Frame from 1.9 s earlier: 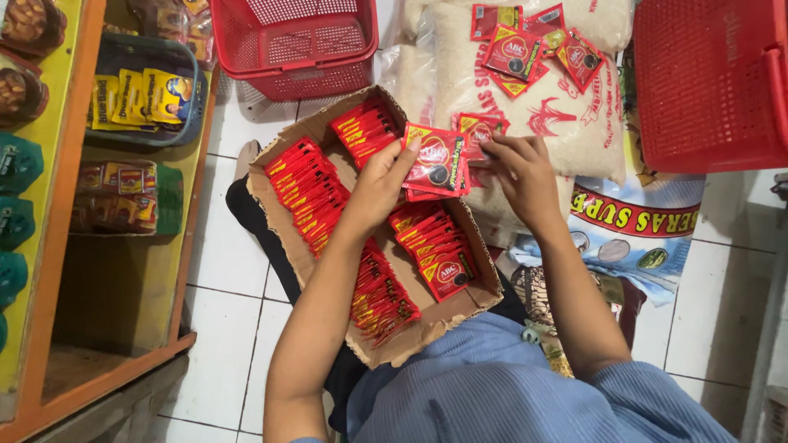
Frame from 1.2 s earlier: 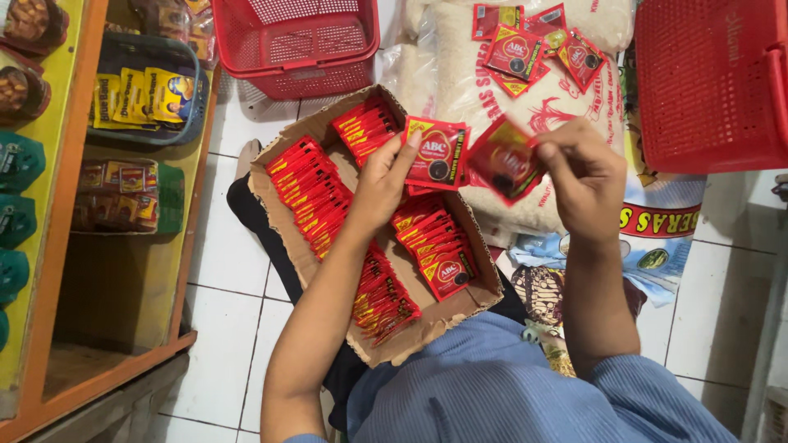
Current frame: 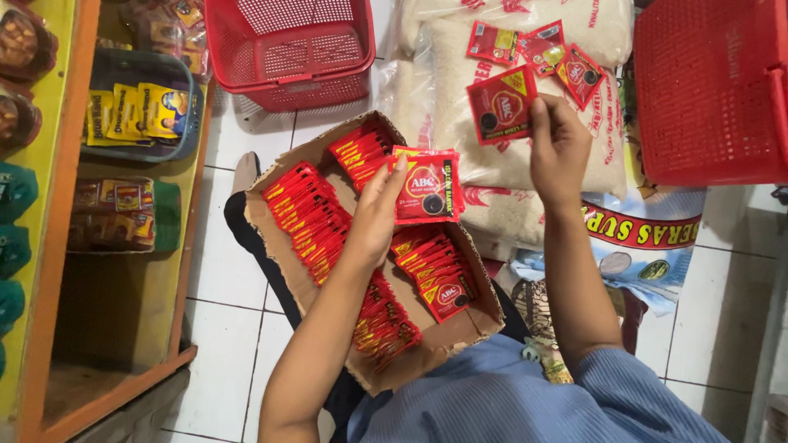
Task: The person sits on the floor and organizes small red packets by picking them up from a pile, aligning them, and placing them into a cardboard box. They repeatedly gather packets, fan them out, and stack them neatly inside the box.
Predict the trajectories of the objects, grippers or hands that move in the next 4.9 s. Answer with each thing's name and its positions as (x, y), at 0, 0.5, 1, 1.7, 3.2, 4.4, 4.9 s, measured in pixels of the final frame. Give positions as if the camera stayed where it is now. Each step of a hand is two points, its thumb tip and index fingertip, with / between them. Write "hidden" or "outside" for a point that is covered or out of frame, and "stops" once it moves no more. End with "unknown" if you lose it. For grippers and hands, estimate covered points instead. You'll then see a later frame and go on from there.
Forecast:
red ABC packet: (502, 105) (460, 183) (454, 195) (437, 196) hidden hidden hidden
red ABC packet: (514, 107) (514, 107) (514, 107) (514, 107) (438, 162) (430, 186) hidden
red ABC packet: (494, 43) (494, 43) (494, 43) (494, 43) (494, 43) (510, 130) (432, 184)
left hand: (397, 167)/(418, 164) (405, 168)/(426, 163) (406, 170)/(428, 162) (418, 173)/(429, 170) (398, 170)/(415, 163) (414, 171)/(420, 167) (398, 167)/(412, 155)
right hand: (536, 103)/(527, 101) (488, 176)/(486, 159) (473, 180)/(471, 168) (511, 104)/(522, 86) (438, 175)/(466, 168) (553, 119)/(536, 117) (441, 179)/(422, 158)

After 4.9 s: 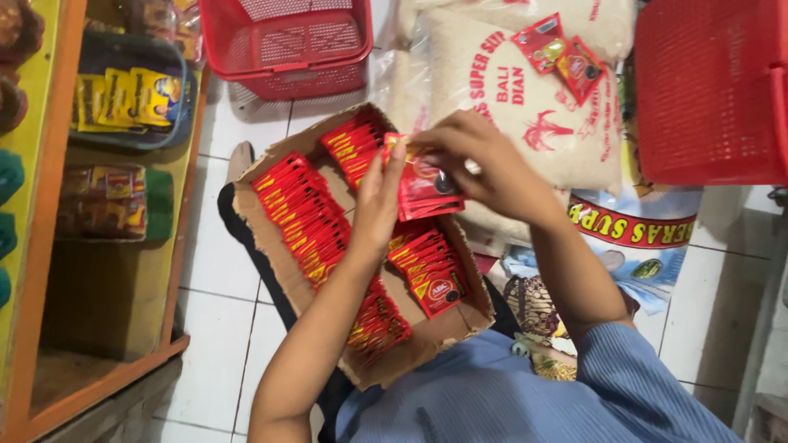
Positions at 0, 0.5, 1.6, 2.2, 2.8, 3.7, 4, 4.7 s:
stack of red ABC packets: (424, 182) (424, 174) (426, 177) (428, 179) (412, 182) (387, 254) (390, 250) (417, 249)
red ABC packet: (579, 69) (572, 58) (528, 130) (429, 174) (414, 177) hidden hidden hidden
red ABC packet: (542, 43) (542, 43) (542, 43) (542, 43) (510, 126) (372, 273) hidden hidden
left hand: (395, 153)/(410, 141) (402, 149)/(415, 144) (397, 167)/(401, 161) (412, 162)/(416, 154) (389, 166)/(395, 157) (356, 233)/(375, 209) (367, 254)/(365, 227) (331, 244)/(376, 207)
right hand: (438, 165)/(419, 143) (527, 67)/(546, 43) (526, 125)/(537, 115) (494, 62)/(520, 27) (516, 149)/(511, 135) (376, 227)/(370, 196) (403, 238)/(397, 200) (393, 278)/(451, 211)

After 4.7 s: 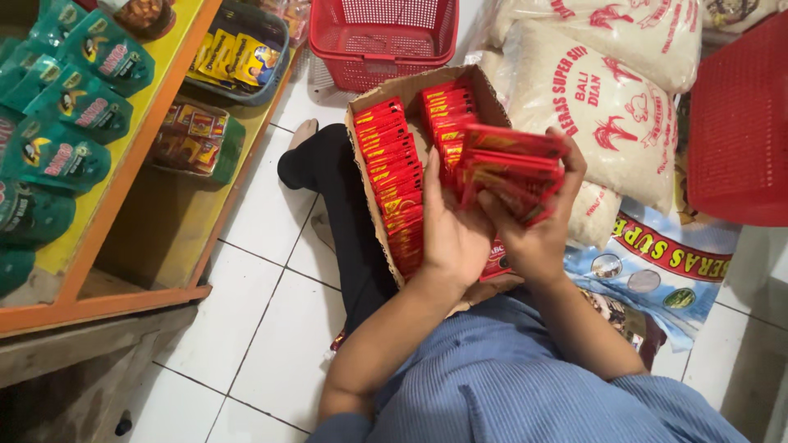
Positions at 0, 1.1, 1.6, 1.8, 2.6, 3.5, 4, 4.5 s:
stack of red ABC packets: (511, 172) (492, 183) (479, 195) (482, 201) (586, 198) (485, 263) stops
left hand: (430, 159)/(477, 135) (442, 172)/(471, 154) (441, 178)/(463, 163) (443, 179)/(461, 170) (484, 270)/(482, 271) (487, 228)/(498, 224) (466, 242)/(491, 202) (489, 292)/(454, 255)
right hand: (482, 196)/(557, 135) (457, 199)/(511, 152) (470, 227)/(477, 127) (472, 234)/(483, 178) (575, 223)/(568, 171) (498, 261)/(470, 245) (493, 281)/(481, 241) (507, 275)/(490, 249)

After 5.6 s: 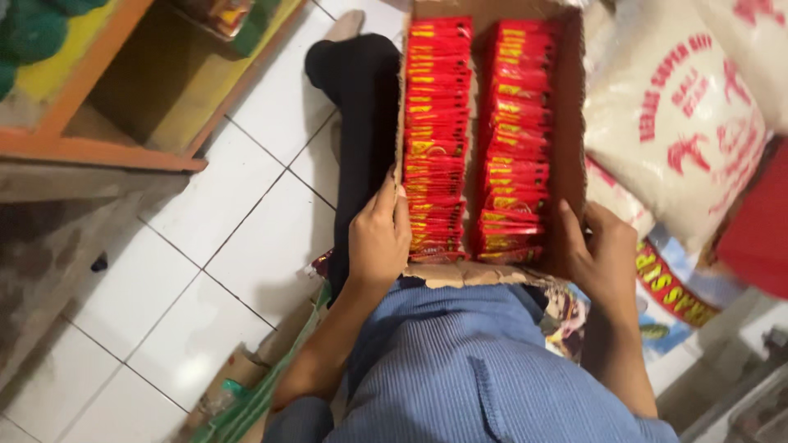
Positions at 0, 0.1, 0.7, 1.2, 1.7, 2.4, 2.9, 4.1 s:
cardboard box of red packets: (490, 141) (484, 140) (258, 124) (182, 119) (146, 88) (137, 76) (116, 62) outside
left hand: (401, 191)/(397, 163) (397, 194)/(391, 165) (235, 216)/(219, 196) (179, 189)/(166, 173) (168, 148)/(139, 141) (200, 131)/(190, 107) (157, 100)/(157, 83) outside
right hand: (564, 206)/(572, 218) (567, 201)/(574, 208) (372, 121)/(389, 125) (257, 100)/(273, 102) (200, 60)/(211, 62) (193, 54)/(204, 40) (181, 75)/(182, 50) outside

